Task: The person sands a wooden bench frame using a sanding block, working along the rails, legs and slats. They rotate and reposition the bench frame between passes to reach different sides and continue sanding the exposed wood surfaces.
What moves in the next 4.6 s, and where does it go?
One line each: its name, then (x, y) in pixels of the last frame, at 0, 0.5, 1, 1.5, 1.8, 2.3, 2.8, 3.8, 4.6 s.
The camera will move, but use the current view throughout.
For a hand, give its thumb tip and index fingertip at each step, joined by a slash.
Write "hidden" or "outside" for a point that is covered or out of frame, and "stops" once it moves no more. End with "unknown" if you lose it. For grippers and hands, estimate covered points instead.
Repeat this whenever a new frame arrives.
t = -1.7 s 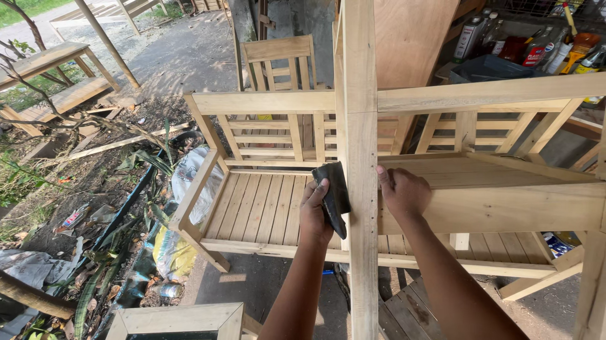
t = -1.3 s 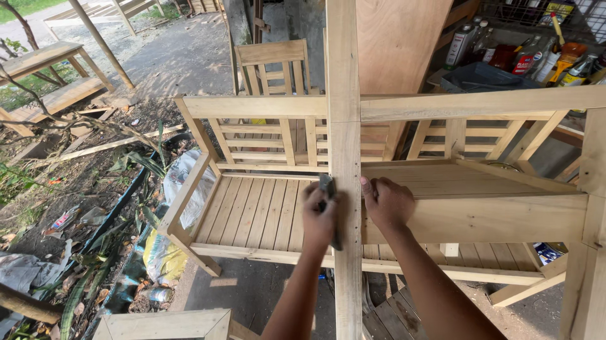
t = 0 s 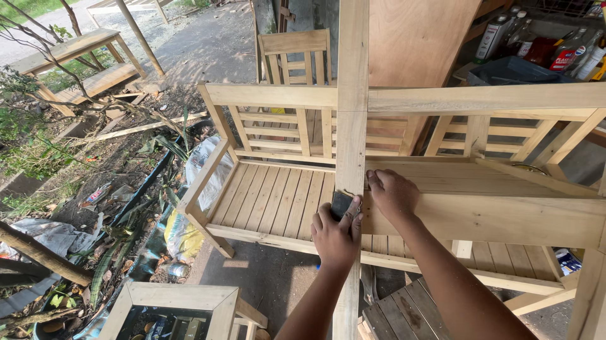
dark sandpaper-wrapped sanding block: (342, 210) (340, 175) (335, 148) (339, 88) (340, 116) (340, 100) (335, 122) (337, 110) (349, 81)
left hand: (361, 198)/(360, 180) (358, 173)/(357, 156) (356, 146)/(352, 128) (361, 98)/(360, 79) (360, 112)/(358, 96) (357, 119)/(354, 104) (355, 120)/(350, 100) (359, 102)/(358, 85) (372, 76)/(372, 62)
right hand: (370, 172)/(376, 183) (366, 175)/(371, 182) (391, 121)/(409, 85) (383, 89)/(397, 88) (393, 85)/(397, 91) (390, 85)/(394, 90) (380, 86)/(387, 91) (386, 87)/(391, 93) (390, 89)/(397, 95)

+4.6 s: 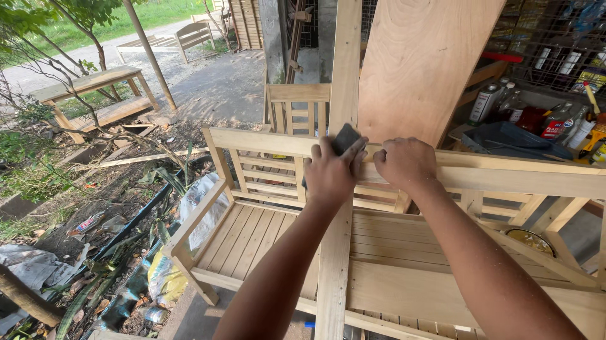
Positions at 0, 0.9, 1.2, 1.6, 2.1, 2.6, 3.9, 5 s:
dark sandpaper-wrapped sanding block: (343, 144) (331, 133) (323, 185) (319, 202) (316, 196) (316, 178) (321, 134) (321, 134)
left hand: (364, 141)/(365, 128) (346, 142)/(345, 129) (341, 183)/(340, 165) (334, 196)/(332, 179) (330, 198)/(325, 183) (331, 188)/(325, 184) (339, 132)/(338, 118) (341, 128)/(336, 114)
right hand: (383, 153)/(390, 157) (383, 152)/(389, 157) (380, 151)/(389, 157) (379, 146)/(388, 154) (373, 149)/(390, 155) (371, 148)/(391, 157) (361, 165)/(382, 164) (360, 167)/(385, 169)

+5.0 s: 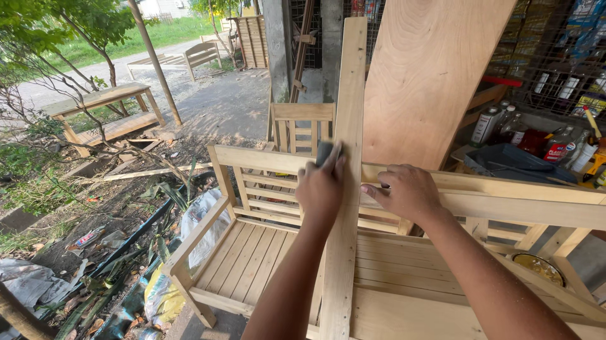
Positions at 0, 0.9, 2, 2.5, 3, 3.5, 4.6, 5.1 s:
dark sandpaper-wrapped sanding block: (325, 157) (317, 132) (337, 100) (332, 114) (334, 111) (333, 81) (351, 49) (349, 82)
left hand: (345, 151)/(340, 136) (333, 116)/(322, 128) (352, 104)/(342, 110) (353, 113)/(345, 121) (358, 117)/(356, 107) (354, 81)/(354, 68) (369, 45)/(369, 28) (368, 84)/(370, 59)
right hand: (364, 190)/(389, 192) (364, 189)/(387, 191) (365, 189)/(391, 195) (366, 186)/(393, 194) (366, 188)/(393, 196) (365, 190)/(393, 198) (357, 193)/(362, 144) (388, 198)/(391, 183)

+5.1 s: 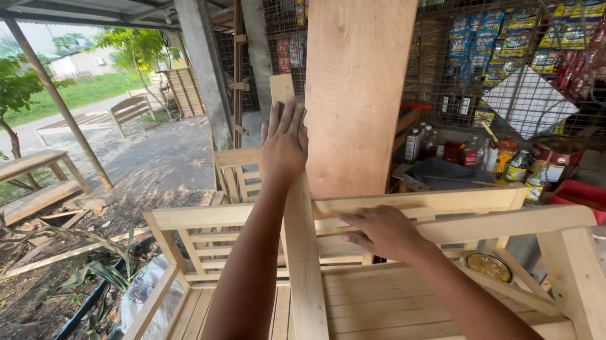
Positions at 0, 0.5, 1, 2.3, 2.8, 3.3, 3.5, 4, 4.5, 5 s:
dark sandpaper-wrapped sanding block: (286, 130) (291, 249) (368, 226) (452, 228) (479, 222) (272, 314) (322, 280) (377, 250) outside outside
left hand: (304, 130)/(301, 107) (313, 228)/(301, 202) (373, 227)/(360, 206) (481, 234)/(486, 215) (510, 224)/(512, 200) (277, 304)/(272, 285) (313, 272)/(295, 261) (386, 239)/(383, 238) outside/(357, 330) outside/(357, 316)
right hand: (347, 237)/(347, 220) (474, 201)/(479, 204) (510, 224)/(519, 200) (526, 237)/(495, 247) (528, 232)/(502, 253) (539, 228)/(505, 235) (548, 229)/(508, 236) (580, 256)/(534, 257) (551, 238)/(521, 247) (551, 254)/(540, 260)

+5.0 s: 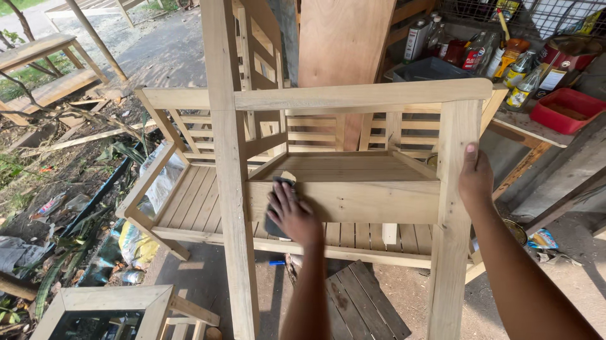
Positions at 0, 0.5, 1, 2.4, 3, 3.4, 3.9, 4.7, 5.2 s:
dark sandpaper-wrapped sanding block: (280, 205) (294, 202) (286, 207) (308, 207) (379, 198) (377, 191) (382, 209) (330, 203) (261, 196)
left hand: (301, 192)/(288, 174) (307, 197)/(291, 178) (298, 195)/(285, 174) (331, 194)/(318, 178) (386, 199)/(390, 176) (389, 191)/(388, 172) (390, 208)/(395, 190) (336, 202)/(325, 182) (272, 200)/(273, 179)
right hand: (468, 138)/(465, 148) (466, 167)/(472, 180) (441, 176)/(463, 158) (421, 222)/(431, 191) (417, 227)/(422, 198) (418, 228)/(422, 199) (421, 228)/(426, 199) (430, 227)/(437, 197) (433, 226)/(439, 198)

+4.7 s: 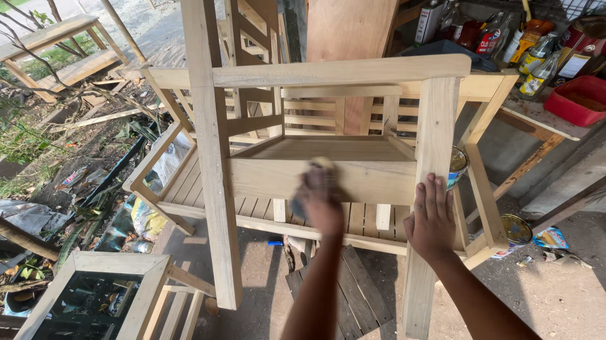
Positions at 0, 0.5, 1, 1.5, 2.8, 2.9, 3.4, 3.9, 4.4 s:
dark sandpaper-wrapped sanding block: (315, 185) (248, 175) (307, 190) (283, 186) (297, 189) (296, 187) (294, 186) (318, 191) (375, 184)
left hand: (321, 184)/(311, 164) (259, 179)/(261, 159) (320, 205)/(336, 195) (307, 206)/(322, 195) (320, 208)/(334, 197) (316, 209)/(330, 196) (306, 207)/(319, 194) (335, 207)/(352, 195) (395, 193)/(396, 173)

